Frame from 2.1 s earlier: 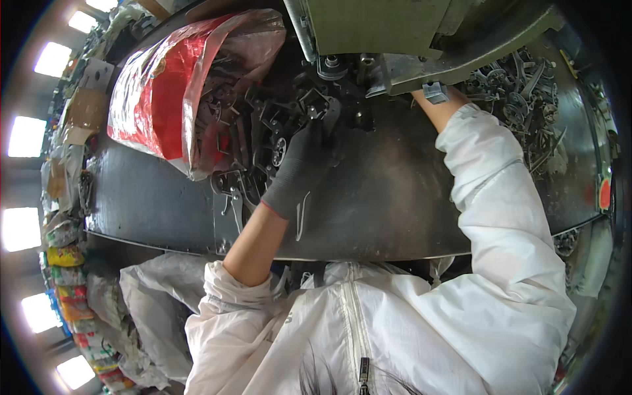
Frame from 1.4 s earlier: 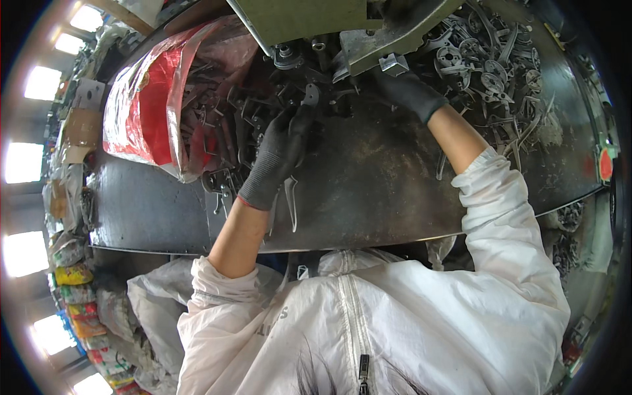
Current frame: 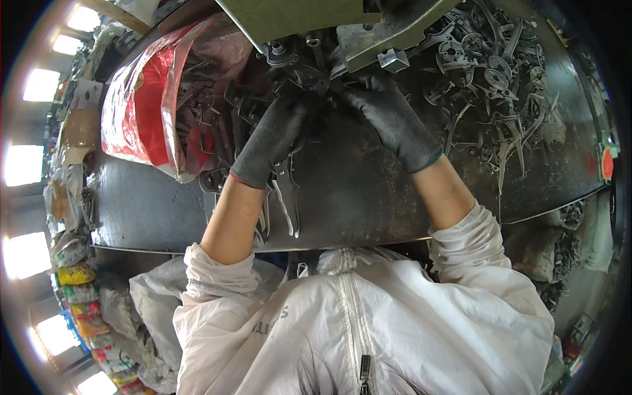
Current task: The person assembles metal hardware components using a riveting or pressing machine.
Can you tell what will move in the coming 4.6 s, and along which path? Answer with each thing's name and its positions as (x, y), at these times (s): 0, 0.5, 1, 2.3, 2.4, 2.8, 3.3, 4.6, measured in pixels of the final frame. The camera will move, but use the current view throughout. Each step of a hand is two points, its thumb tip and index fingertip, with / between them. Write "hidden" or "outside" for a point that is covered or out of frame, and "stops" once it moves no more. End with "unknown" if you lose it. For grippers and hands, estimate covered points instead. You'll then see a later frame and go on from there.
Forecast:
metal lever handle: (311, 91) (316, 117) (324, 123) (304, 162) stops
metal plier body with round head: (341, 89) (345, 96) (343, 98) (292, 128) (292, 128) (292, 128) (292, 128) hidden
metal lever handle: hidden hidden hidden (308, 97) (312, 98) (303, 90) (310, 122) (309, 161)
metal plier body with round head: hidden hidden hidden (371, 80) (361, 83) (328, 93) (328, 97) (285, 130)
left hand: (308, 102)/(318, 99) (263, 82)/(253, 73) (191, 80)/(191, 79) (301, 104)/(308, 115) (304, 102)/(311, 106) (309, 115)/(313, 104) (222, 67)/(220, 63) (287, 119)/(292, 118)
right hand: (346, 92)/(341, 78) (343, 103)/(340, 96) (343, 110)/(341, 99) (375, 95)/(370, 79) (360, 92)/(354, 78) (335, 101)/(334, 92) (340, 101)/(338, 93) (376, 68)/(376, 61)

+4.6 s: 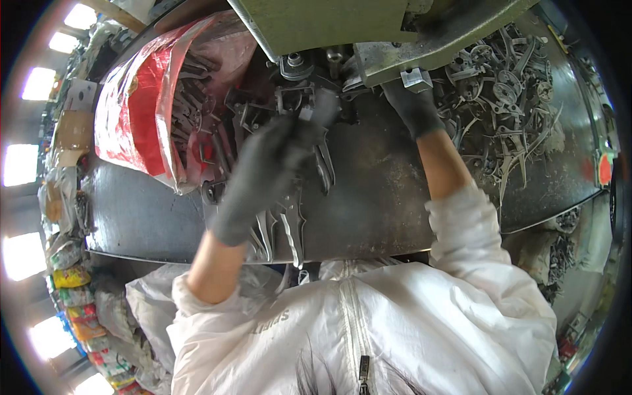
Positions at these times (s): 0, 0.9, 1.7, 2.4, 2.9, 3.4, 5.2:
bunch of assembled metal pliers: (247, 148) (247, 148) (247, 148) (264, 180) (247, 165) (225, 160) (204, 360)
metal lever handle: (318, 114) (338, 96) (345, 133) (317, 140) (278, 129) (221, 118) hidden
metal plier body with round head: hidden (364, 101) (369, 111) (349, 114) (312, 105) (251, 97) hidden
left hand: (318, 128)/(321, 126) (333, 126)/(337, 110) (322, 115)/(332, 106) (301, 234)/(267, 209) (274, 209)/(207, 194) (236, 191)/(191, 170) (208, 312)/(197, 302)
right hand: (401, 77)/(401, 71) (369, 119)/(368, 98) (377, 123)/(373, 107) (353, 135)/(346, 120) (302, 122)/(301, 106) (251, 127)/(244, 108) (234, 297)/(223, 283)

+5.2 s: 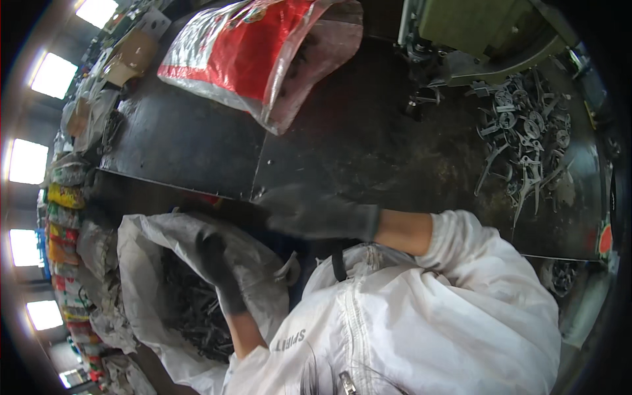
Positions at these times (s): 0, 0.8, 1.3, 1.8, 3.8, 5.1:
metal lever handle: hidden hidden (404, 83) (428, 95) (419, 132) (419, 132)
metal plier body with round head: hidden (505, 142) (496, 129) (464, 109) (401, 111) (401, 111)
metal lever handle: hidden hidden hidden hidden (412, 123) (400, 120)
metal plier body with round head: hidden hidden hidden hidden (464, 111) (429, 104)
left hand: (223, 250)/(214, 237) (339, 55)/(336, 48) (390, 99)/(390, 101) (411, 100)/(410, 108) (413, 130)/(412, 116) (298, 71)/(297, 61)
right hand: (281, 220)/(272, 206) (494, 162)/(514, 147) (503, 164)/(517, 135) (461, 113)/(460, 102) (485, 125)/(475, 107) (434, 118)/(430, 110)

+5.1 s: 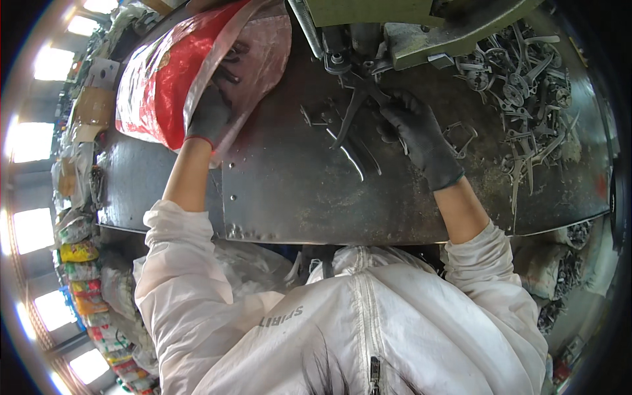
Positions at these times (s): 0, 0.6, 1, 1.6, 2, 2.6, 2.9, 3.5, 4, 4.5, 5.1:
metal lever handle: (351, 160) (351, 160) (351, 160) (278, 131) (244, 162) stops
metal plier body with round head: (334, 126) (334, 126) (334, 126) (272, 116) (262, 129) stops
metal lever handle: (349, 118) (367, 129) (331, 125) (326, 151) (319, 149) (303, 144) stops
metal plier body with round head: (375, 94) (382, 103) (363, 109) (287, 127) (264, 150) stops
metal lever handle: hidden hidden (263, 96) (319, 102) (353, 90) (358, 91) (344, 117) (373, 129) (350, 142) hidden hidden
metal plier body with round head: (449, 140) (449, 140) (449, 140) (452, 144) (416, 103) (380, 91) (377, 94) (387, 106) (354, 158) (322, 158) (322, 158)
metal lever handle: hidden hidden hidden hidden hidden hidden hidden (238, 90) (375, 111) (352, 101) (358, 85)
metal plier body with round head: hidden hidden hidden hidden hidden hidden hidden hidden hidden (448, 104) (392, 90)
left hand: (228, 94)/(224, 83) (236, 100)/(237, 102) (264, 98)/(270, 89) (329, 120)/(328, 118) (353, 102)/(354, 96) (350, 104)/(355, 97) (238, 90)/(237, 82) (235, 100)/(238, 103) (359, 128)/(361, 124) (352, 110)/(349, 114) (351, 100)/(360, 97)
right hand: (387, 107)/(382, 97) (389, 117)/(385, 111) (383, 123)/(382, 101) (451, 135)/(448, 124) (414, 96)/(410, 83) (386, 106)/(382, 93) (382, 107)/(379, 93) (391, 117)/(388, 106) (423, 143)/(438, 115) (452, 138)/(455, 106) (386, 107)/(381, 90)

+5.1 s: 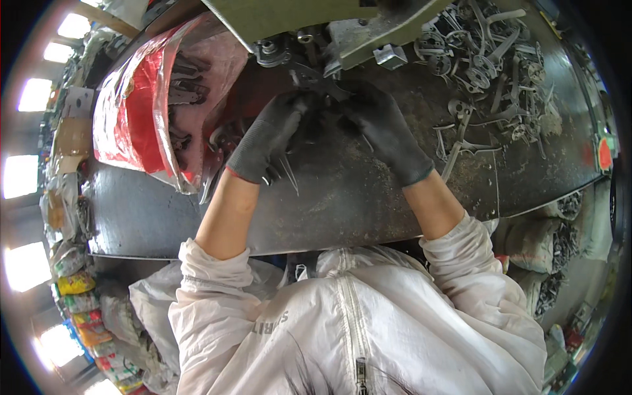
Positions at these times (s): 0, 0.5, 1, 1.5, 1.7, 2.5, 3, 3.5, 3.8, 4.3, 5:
metal lever handle: (312, 89) (310, 120) (320, 136) (282, 172) hidden hidden hidden hidden hidden hidden hidden
metal plier body with round head: (338, 92) (332, 94) (334, 106) (297, 179) (264, 184) (262, 173) (262, 173) (262, 173) (262, 173) (262, 173) hidden
metal lever handle: hidden hidden (204, 87) (311, 121) (272, 116) (308, 89) (315, 86) (306, 120) (317, 117) (321, 133) hidden
metal plier body with round head: (456, 146) (456, 146) (456, 146) (456, 146) (468, 135) (342, 85) (334, 86) (335, 94) (348, 91) (345, 104) (260, 182)
metal lever handle: hidden hidden hidden hidden hidden hidden hidden hidden hidden (191, 70) (286, 112)
metal plier body with round head: (472, 148) (472, 148) (472, 148) (472, 148) (472, 148) (472, 148) (472, 148) (472, 148) (472, 148) (472, 148) (414, 127)
left hand: (307, 106)/(317, 101) (191, 95)/(197, 91) (197, 101)/(196, 96) (310, 143)/(309, 121) (284, 131)/(285, 118) (297, 96)/(303, 95) (304, 99)/(313, 93) (280, 109)/(290, 93) (201, 100)/(201, 78) (198, 75)/(204, 71) (293, 122)/(296, 118)
right hand: (341, 108)/(335, 91) (344, 110)/(341, 93) (346, 120)/(341, 102) (394, 141)/(418, 107) (459, 150)/(476, 126) (354, 103)/(346, 86) (346, 104)/(343, 84) (338, 110)/(336, 94) (337, 107)/(333, 89) (351, 116)/(343, 102) (430, 144)/(419, 124)

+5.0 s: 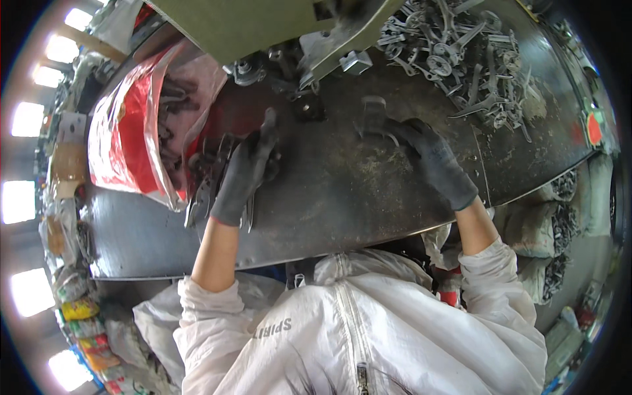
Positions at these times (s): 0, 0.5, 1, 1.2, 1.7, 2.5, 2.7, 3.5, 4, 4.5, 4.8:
metal plier body with round head: (249, 197) (245, 185) (245, 185) (245, 185) (245, 185) hidden hidden hidden hidden hidden hidden
metal lever handle: (267, 128) (281, 100) (285, 136) (282, 138) (292, 143) hidden hidden hidden hidden (237, 196) (237, 196)
metal plier body with round head: (387, 128) (305, 104) (299, 107) (297, 103) (310, 108) (250, 182) stops
metal lever handle: hidden hidden hidden hidden (186, 123) (267, 138) (266, 136) (265, 127) (284, 106) (284, 137) (287, 134)
metal plier body with round head: hidden hidden hidden hidden hidden hidden hidden (511, 66) (311, 102) stops
left hand: (273, 138)/(277, 134) (280, 116)/(284, 106) (200, 99)/(199, 94) (185, 110)/(187, 105) (183, 114)/(185, 109) (269, 139)/(273, 144) (263, 139)/(271, 142) (263, 134)/(274, 140) (286, 120)/(290, 116) (219, 98)/(219, 93) (188, 91)/(189, 86)
right hand: (407, 143)/(394, 125) (313, 108)/(307, 101) (312, 113)/(309, 109) (314, 113)/(309, 107) (319, 124)/(316, 115) (492, 27)/(453, 1) (461, 9)/(428, 4) (499, 55)/(494, 39) (324, 102)/(316, 97) (318, 117)/(314, 105) (319, 116)/(314, 103)

